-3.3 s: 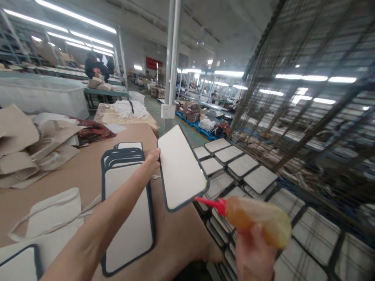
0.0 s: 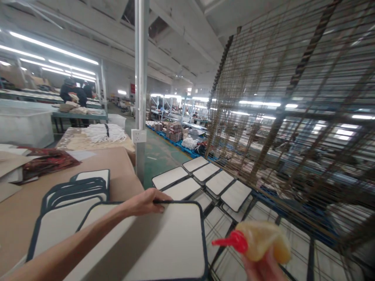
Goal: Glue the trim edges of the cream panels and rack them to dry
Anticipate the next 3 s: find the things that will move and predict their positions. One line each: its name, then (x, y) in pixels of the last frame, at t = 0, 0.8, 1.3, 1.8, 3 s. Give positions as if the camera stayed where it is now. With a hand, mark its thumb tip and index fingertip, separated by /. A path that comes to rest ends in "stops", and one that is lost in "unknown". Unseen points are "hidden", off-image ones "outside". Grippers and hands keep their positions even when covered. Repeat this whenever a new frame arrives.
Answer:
yellow glue bottle with red nozzle: (259, 241) (267, 229) (269, 237) (270, 245) (260, 243)
cream panel with dark trim: (144, 244) (138, 268) (137, 260) (135, 259) (123, 257)
left hand: (164, 213)/(174, 209) (169, 228)/(179, 226) (167, 222)/(178, 220) (163, 219)/(173, 216) (152, 211)/(161, 204)
right hand: (270, 239)/(258, 231) (271, 233)/(273, 209) (274, 239)/(261, 214) (265, 248)/(260, 221) (252, 252)/(259, 243)

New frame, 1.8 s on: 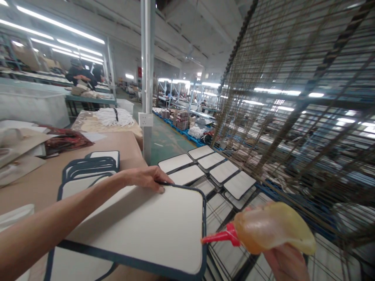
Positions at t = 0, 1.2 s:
yellow glue bottle with red nozzle: (270, 229) (259, 227)
cream panel with dark trim: (141, 225) (131, 223)
left hand: (167, 195)/(176, 194) (157, 188)/(166, 183)
right hand: (264, 230)/(262, 207) (250, 233)/(258, 226)

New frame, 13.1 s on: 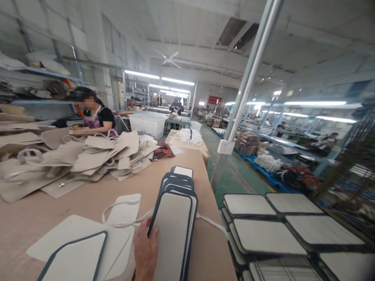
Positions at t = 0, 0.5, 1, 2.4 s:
cream panel with dark trim: (170, 237) outside outside hidden

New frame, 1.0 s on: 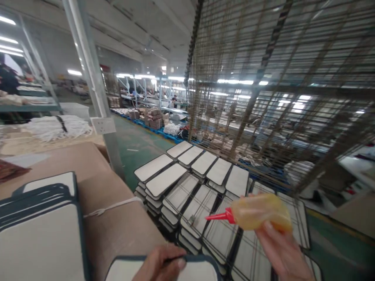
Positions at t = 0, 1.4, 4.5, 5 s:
yellow glue bottle with red nozzle: (258, 213) (297, 231) (255, 218) (245, 212)
cream panel with dark trim: (164, 273) (137, 275) (144, 249) (141, 250)
left hand: (189, 254)/(189, 268) (193, 243)/(193, 242) (151, 195)/(144, 204) (146, 199)/(142, 209)
right hand: (265, 213)/(266, 193) (318, 250)/(291, 195) (256, 224)/(267, 204) (244, 219)/(256, 201)

